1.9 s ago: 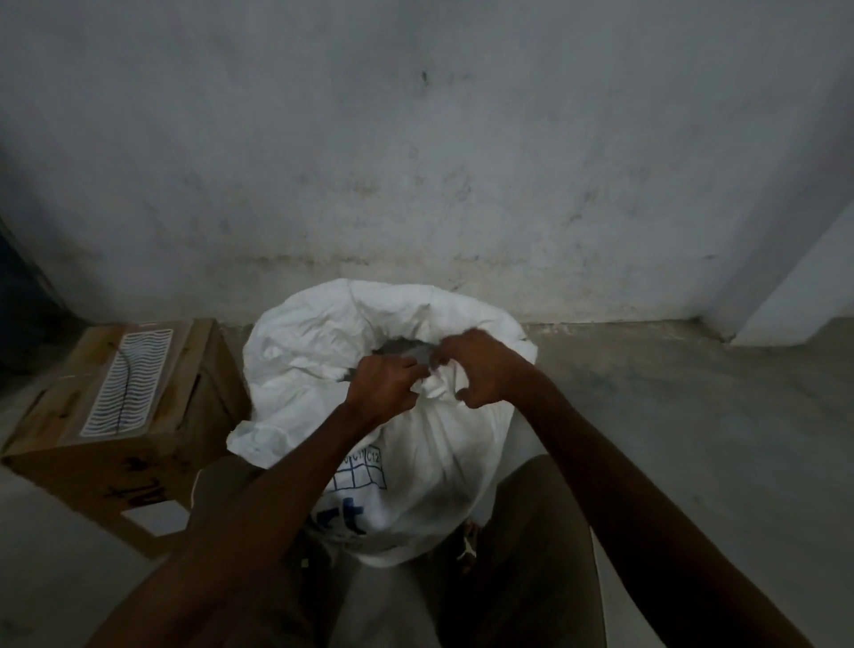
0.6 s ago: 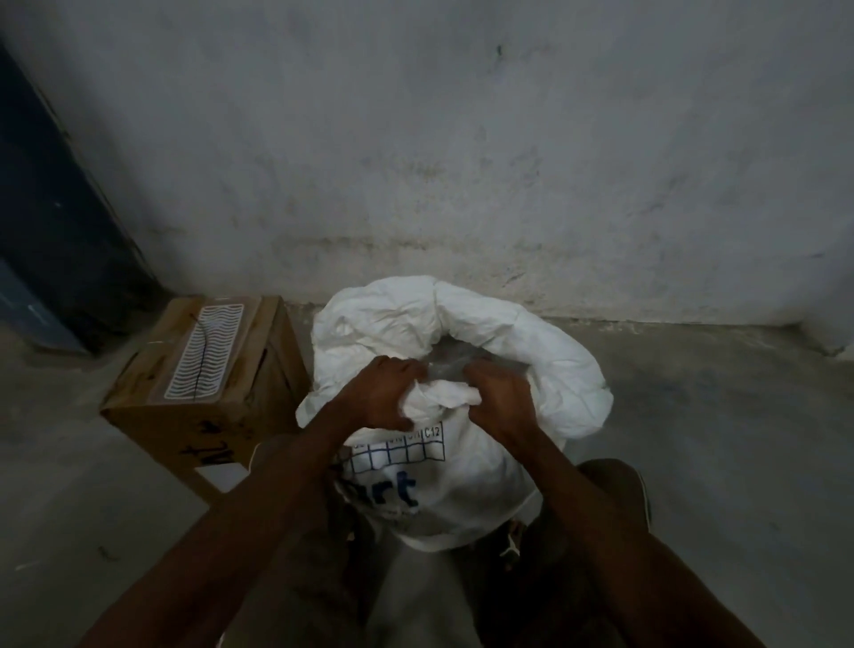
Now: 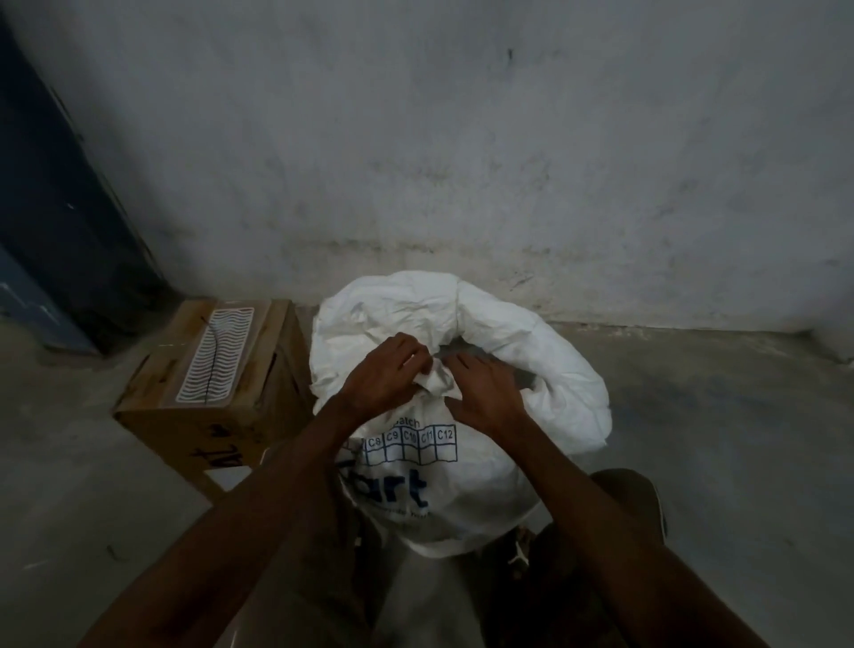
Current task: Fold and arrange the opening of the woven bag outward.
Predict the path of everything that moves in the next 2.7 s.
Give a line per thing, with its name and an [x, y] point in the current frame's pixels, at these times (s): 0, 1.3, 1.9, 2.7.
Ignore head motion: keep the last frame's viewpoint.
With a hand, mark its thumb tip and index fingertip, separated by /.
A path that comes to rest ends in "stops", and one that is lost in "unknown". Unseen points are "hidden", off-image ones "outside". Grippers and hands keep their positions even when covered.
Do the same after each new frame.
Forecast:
left hand: [424, 377]/[422, 366] [397, 425]/[401, 414] [364, 397]/[349, 409] [360, 392]/[371, 412]
right hand: [445, 404]/[446, 366] [429, 458]/[430, 419] [395, 437]/[408, 428] [381, 426]/[392, 417]

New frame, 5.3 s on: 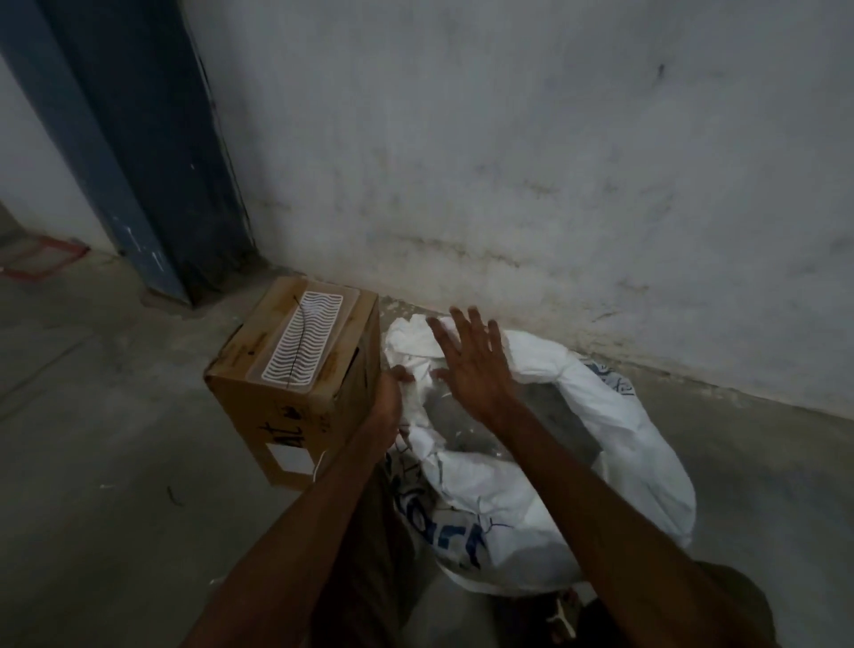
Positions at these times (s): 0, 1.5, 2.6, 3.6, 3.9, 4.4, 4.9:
left hand: [409, 369]/[416, 377] [405, 379]/[393, 359] [459, 399]/[437, 351] [475, 372]/[470, 354] [518, 373]/[527, 322] [515, 383]/[514, 364] [541, 377]/[533, 354]
right hand: [437, 367]/[439, 320] [448, 373]/[441, 344] [474, 372]/[470, 350] [538, 373]/[543, 327] [539, 360]/[544, 336] [560, 386]/[567, 351] [561, 392]/[569, 353]

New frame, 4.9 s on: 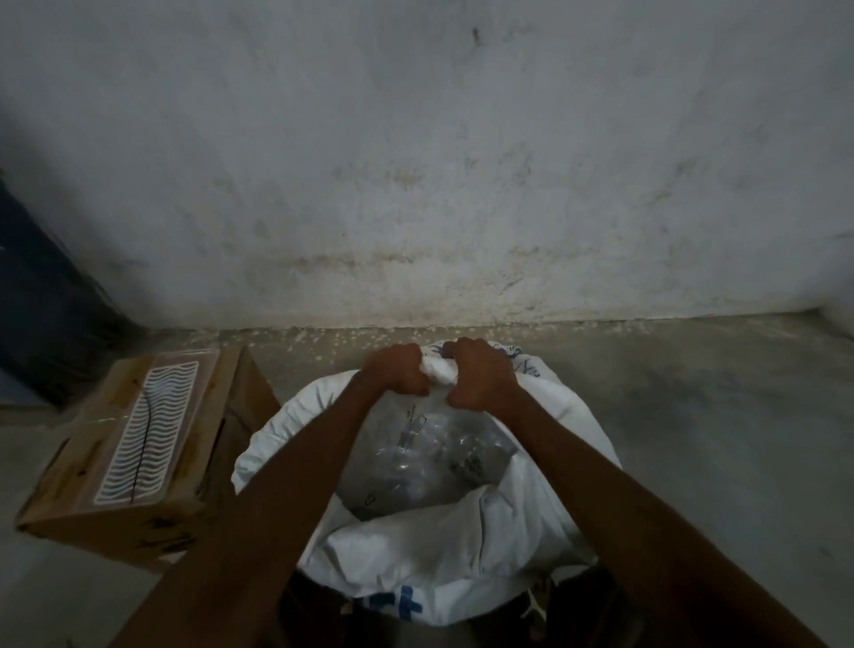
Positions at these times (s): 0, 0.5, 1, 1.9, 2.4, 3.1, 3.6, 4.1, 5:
white woven sack with blue lettering: [430, 481] [423, 478] [412, 473] [415, 478] [412, 470] [412, 471] [415, 475] [416, 474] [430, 483]
left hand: [427, 391]/[418, 367] [456, 391]/[465, 351] [468, 392]/[465, 349] [530, 359]/[514, 373] [535, 362]/[536, 354] [560, 376]/[565, 365] [553, 365]/[535, 370] [578, 377]/[563, 380] [579, 434]/[628, 400]
right hand: [449, 403]/[449, 357] [474, 400]/[474, 384] [495, 392]/[512, 376] [529, 364]/[515, 373] [562, 380]/[551, 394] [570, 379]/[555, 384] [554, 393]/[557, 404] [564, 417]/[579, 398] [587, 451]/[575, 432]

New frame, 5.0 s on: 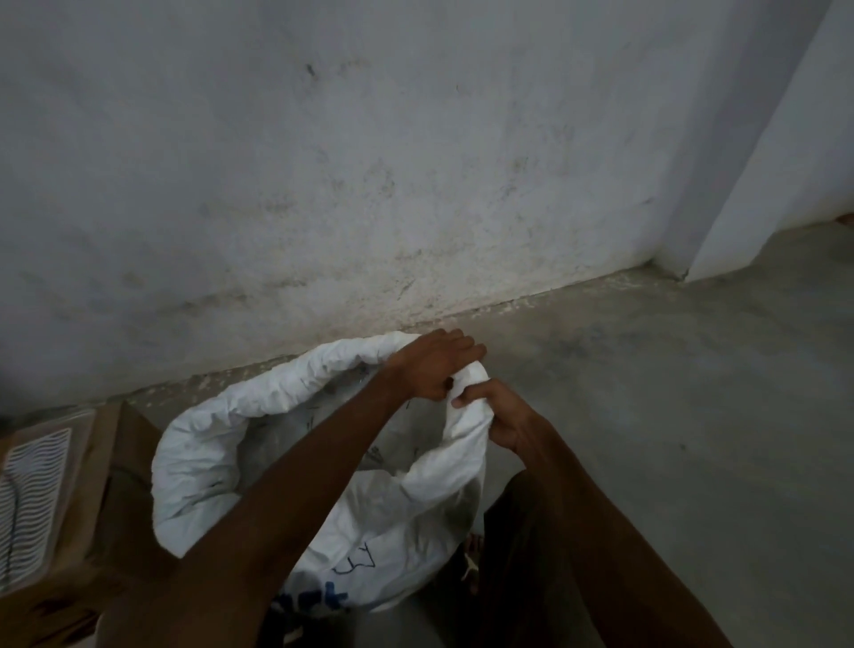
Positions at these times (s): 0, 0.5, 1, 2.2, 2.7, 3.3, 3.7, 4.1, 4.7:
white woven sack with blue lettering: [324, 472] [324, 472] [329, 473] [318, 500] [330, 498] [324, 497] [330, 487] [324, 483] [324, 478]
left hand: [447, 395]/[478, 357] [441, 389]/[460, 359] [427, 472]/[417, 447] [397, 529]/[401, 502] [411, 536]/[411, 481] [364, 545]/[376, 532] [322, 577]/[337, 524] [320, 554]/[331, 538] [311, 573]/[307, 556]

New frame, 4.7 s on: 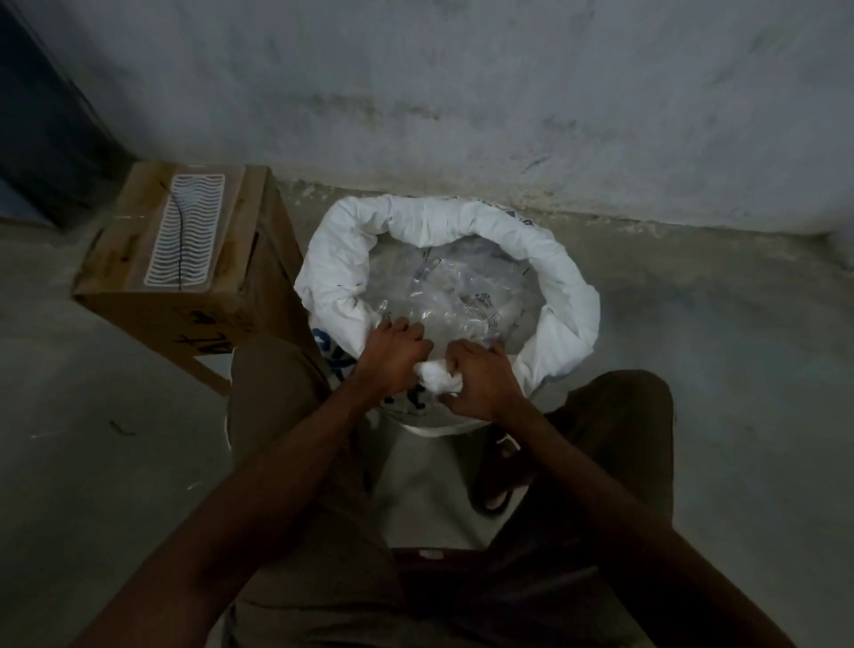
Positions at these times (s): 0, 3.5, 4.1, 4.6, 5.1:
left hand: [412, 379]/[413, 365] [321, 270]/[334, 276] [372, 273]/[355, 224] [375, 263]/[368, 212] [401, 249]/[392, 240]
right hand: [444, 395]/[453, 369] [386, 286]/[348, 221] [393, 257]/[386, 247] [400, 254]/[402, 235] [437, 245]/[440, 228]

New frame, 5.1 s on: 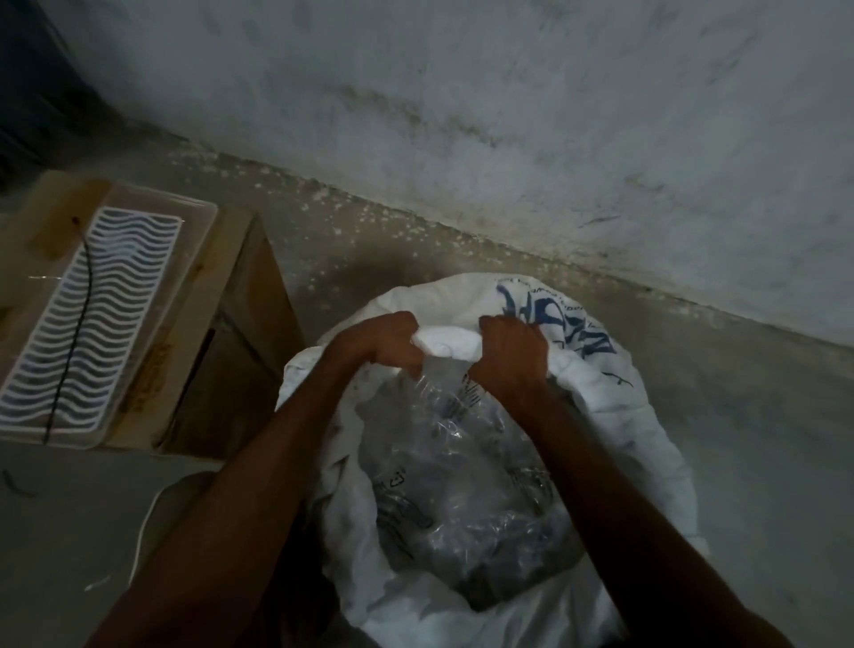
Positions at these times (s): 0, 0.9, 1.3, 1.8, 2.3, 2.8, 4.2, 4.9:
white woven sack with blue lettering: [496, 468] [480, 457] [472, 449] [505, 451] [504, 460] [492, 467] [502, 522] [494, 573]
left hand: [430, 378]/[416, 341] [501, 355]/[493, 311] [504, 308]/[484, 308] [606, 340]/[583, 333] [645, 326]/[617, 304] [650, 362]/[603, 339] outside outside
right hand: [478, 364]/[487, 338] [520, 336]/[529, 352] [537, 356]/[561, 329] [621, 333]/[604, 355] [653, 356]/[624, 374] [669, 393]/[651, 401] [711, 581]/[644, 557] outside

